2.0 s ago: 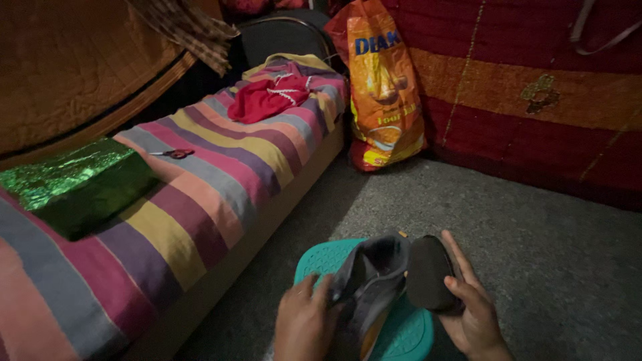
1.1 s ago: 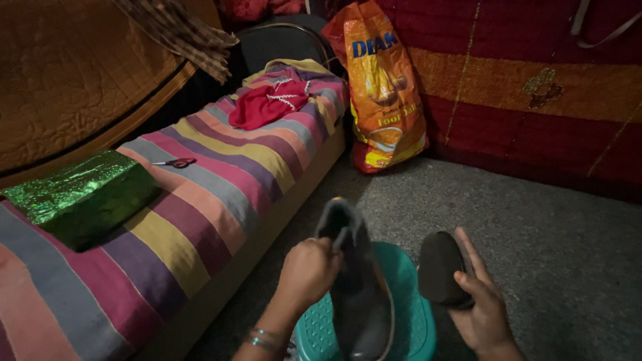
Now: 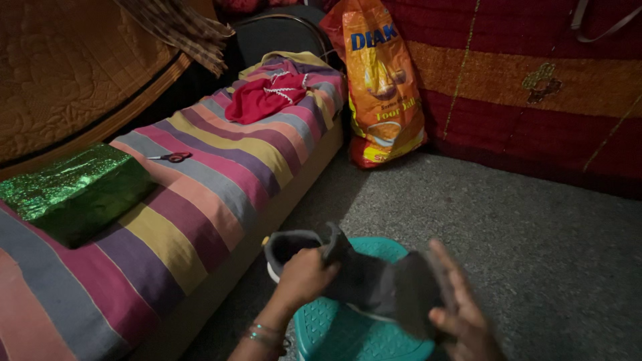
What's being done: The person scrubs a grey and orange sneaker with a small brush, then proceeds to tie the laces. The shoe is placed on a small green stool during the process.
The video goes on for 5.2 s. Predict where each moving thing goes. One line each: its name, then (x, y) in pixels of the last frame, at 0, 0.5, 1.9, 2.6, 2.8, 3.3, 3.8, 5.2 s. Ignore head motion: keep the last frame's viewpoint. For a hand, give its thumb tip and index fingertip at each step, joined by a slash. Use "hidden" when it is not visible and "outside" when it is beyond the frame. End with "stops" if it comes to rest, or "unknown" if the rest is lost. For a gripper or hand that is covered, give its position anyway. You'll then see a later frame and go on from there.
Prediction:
grey and orange sneaker: (346, 276) (337, 281) (328, 295) (335, 295) (341, 289) (344, 283) (342, 288) (348, 287)
small grey oval shoe brush: (423, 293) (405, 278) (392, 267) (397, 268) (402, 268) (408, 266) (407, 266) (420, 260)
left hand: (338, 266)/(329, 264) (336, 292)/(334, 297) (331, 306)/(320, 306) (332, 284)/(323, 295) (320, 294)/(328, 263) (325, 263)/(313, 264) (340, 279)/(323, 281) (326, 295)/(351, 292)
right hand: (433, 312)/(430, 271) (399, 283)/(421, 240) (384, 280)/(407, 240) (388, 281)/(412, 242) (393, 280)/(417, 242) (402, 275)/(420, 242) (400, 280)/(419, 244) (402, 274)/(421, 237)

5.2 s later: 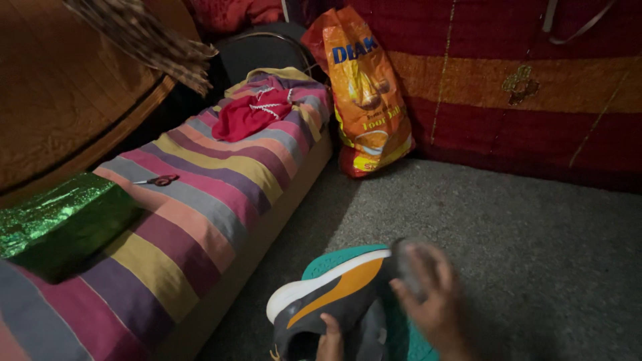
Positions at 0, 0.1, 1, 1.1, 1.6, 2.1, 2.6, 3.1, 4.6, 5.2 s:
small grey oval shoe brush: (411, 269) (371, 284) (386, 250) (413, 245) (372, 261) (353, 290) (370, 293) (404, 268) (405, 275) (427, 263)
left hand: (321, 309)/(347, 303) (326, 311)/(352, 305) (333, 304)/(356, 305) (333, 303)/(357, 305) (327, 305)/(360, 303) (323, 308)/(358, 305) (326, 308)/(357, 304) (369, 355)/(351, 301) (346, 311)/(322, 298) (340, 310)/(325, 312)
right hand: (395, 283)/(411, 246) (359, 309)/(355, 278) (372, 262)/(372, 231) (396, 253)/(402, 222) (362, 279)/(358, 243) (348, 313)/(345, 274) (366, 310)/(364, 281) (395, 291)/(397, 253) (389, 291)/(391, 257) (411, 276)/(415, 248)

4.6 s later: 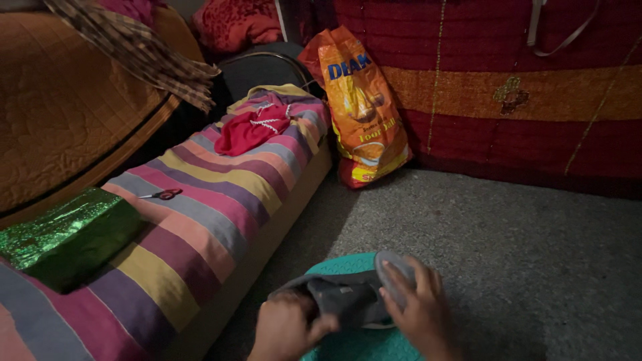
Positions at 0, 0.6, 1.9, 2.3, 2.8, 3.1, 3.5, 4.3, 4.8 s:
grey and orange sneaker: (339, 301) (345, 294) (364, 294) (356, 305) (359, 301) (370, 301) (361, 315) (358, 308) (342, 271)
small grey oval shoe brush: (395, 278) (415, 265) (337, 354) (403, 267) (394, 281) (437, 251) (446, 249) (428, 253) (363, 303)
left hand: (337, 313)/(315, 302) (333, 313)/(319, 316) (330, 278)/(334, 285) (325, 280)/(335, 286) (343, 339)/(351, 291) (345, 345)/(355, 302) (348, 356)/(356, 331) (336, 346)/(355, 326) (329, 274)/(338, 271)
right hand: (380, 293)/(382, 260) (400, 278)/(404, 251) (343, 356)/(334, 326) (416, 277)/(419, 254) (391, 306)/(390, 264) (437, 270)/(448, 244) (444, 261)/(456, 237) (421, 266)/(430, 246) (365, 329)/(357, 299)

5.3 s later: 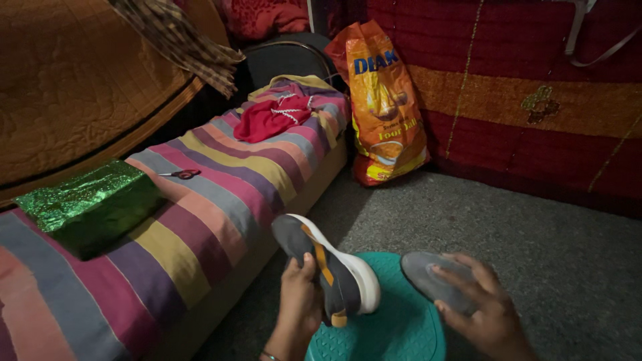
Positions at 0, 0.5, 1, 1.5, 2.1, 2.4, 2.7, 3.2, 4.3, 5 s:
grey and orange sneaker: (326, 269) (349, 271) (360, 290) (369, 296) (369, 296) (369, 296) (369, 296) (369, 296) (379, 293) (357, 253)
small grey oval shoe brush: (438, 280) (398, 280) (407, 279) (405, 275) (407, 273) (405, 272) (439, 258) (451, 264) (460, 254) (462, 255)
black plastic brush cover: hidden hidden hidden hidden outside outside outside (266, 310) (402, 342) (402, 342)
left hand: (308, 253)/(316, 246) (341, 270)/(348, 271) (361, 321)/(360, 316) (274, 285)/(278, 273) outside outside outside (250, 331)/(232, 315) (370, 295)/(347, 314) (353, 260)/(358, 268)
right hand: (434, 309)/(429, 268) (400, 306)/(400, 282) (406, 300)/(408, 264) (407, 291)/(408, 259) (408, 290)/(416, 255) (407, 287)/(413, 255) (433, 271)/(444, 244) (444, 274)/(456, 250) (476, 261)/(478, 243) (477, 266)/(482, 242)

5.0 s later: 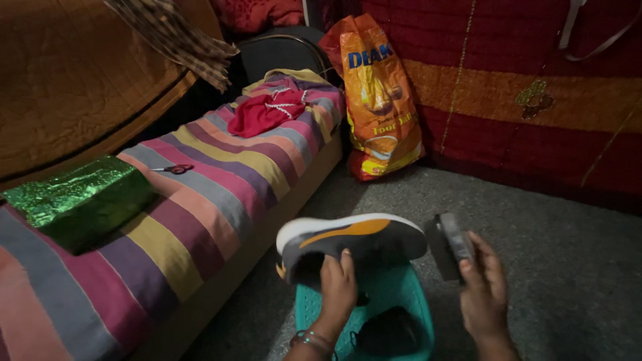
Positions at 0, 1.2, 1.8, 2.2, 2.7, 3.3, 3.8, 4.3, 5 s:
grey and orange sneaker: (349, 246) (366, 257) (360, 260) (356, 264) (366, 253) (358, 259) (359, 266) (359, 262) (368, 254)
small grey oval shoe brush: (449, 247) (324, 252) (442, 229) (380, 240) (347, 261) (370, 257) (398, 245) (403, 242) (340, 267)
left hand: (344, 252)/(349, 261) (363, 289)/(358, 274) (367, 286)/(364, 286) (369, 293)/(367, 288) (376, 297)/(375, 291) (371, 291)/(368, 291) (373, 290)/(367, 288) (372, 290)/(369, 280) (372, 294)/(371, 285)
right hand: (464, 257)/(469, 235) (327, 267)/(321, 236) (429, 237)/(441, 216) (374, 259)/(371, 231) (351, 284)/(347, 251) (372, 278)/(373, 247) (389, 264)/(392, 237) (388, 252)/(400, 221) (342, 292)/(349, 250)

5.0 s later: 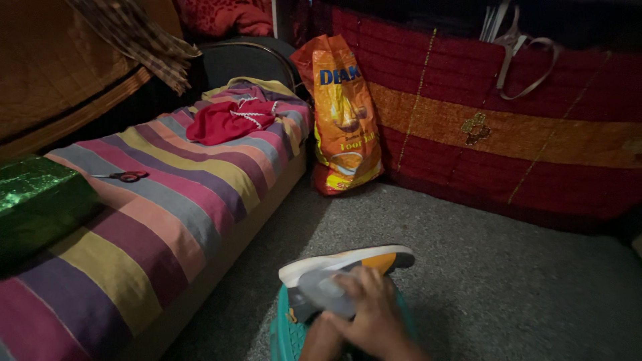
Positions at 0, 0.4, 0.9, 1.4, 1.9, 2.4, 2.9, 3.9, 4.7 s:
small grey oval shoe brush: (326, 292) (373, 269) (413, 259) (390, 266) (283, 322) (312, 295) (399, 251) (373, 273) (392, 265)
left hand: (353, 318)/(350, 308) (357, 323)/(346, 317) (359, 318)/(351, 311) (361, 314)/(355, 313) (354, 319)/(352, 311) (356, 318)/(352, 303) (358, 315)/(352, 318) stops
right hand: (329, 319)/(335, 274) (365, 290)/(388, 259) (401, 268)/(420, 246) (380, 279)/(394, 247) (291, 351)/(269, 331) (308, 318)/(301, 281) (387, 262)/(405, 236) (366, 288)/(376, 250) (380, 276)/(392, 239)

